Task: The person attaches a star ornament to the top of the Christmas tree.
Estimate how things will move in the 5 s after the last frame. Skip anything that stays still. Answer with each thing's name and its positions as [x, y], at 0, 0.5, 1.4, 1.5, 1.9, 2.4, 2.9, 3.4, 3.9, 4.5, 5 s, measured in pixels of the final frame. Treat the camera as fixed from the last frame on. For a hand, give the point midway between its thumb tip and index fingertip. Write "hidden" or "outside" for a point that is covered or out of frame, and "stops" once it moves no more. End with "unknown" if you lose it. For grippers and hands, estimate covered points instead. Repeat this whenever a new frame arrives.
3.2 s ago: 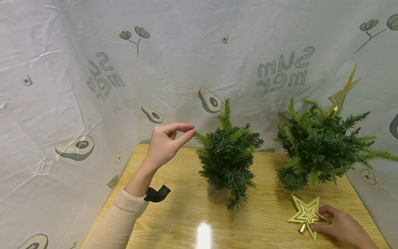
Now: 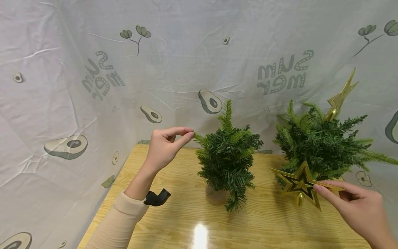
gold star tree topper: [301, 184] [304, 171] [302, 140] [300, 136] [295, 118] [288, 96] [274, 81] stops
left hand: [197, 135] [197, 135] [197, 135] [197, 135] [198, 134] [197, 134] [198, 134] [210, 141] [222, 145] [227, 140] [224, 133]
right hand: [323, 184] [326, 169] [326, 136] [326, 132] [322, 114] [316, 92] [303, 78] stops

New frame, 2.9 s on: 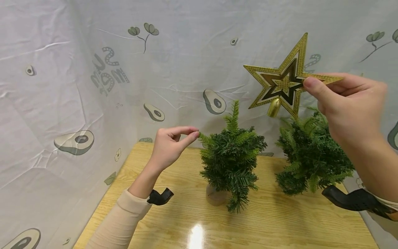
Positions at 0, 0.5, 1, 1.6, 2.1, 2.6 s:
left hand: [203, 134] [215, 140] [226, 145] [232, 140] [229, 134] [230, 133]

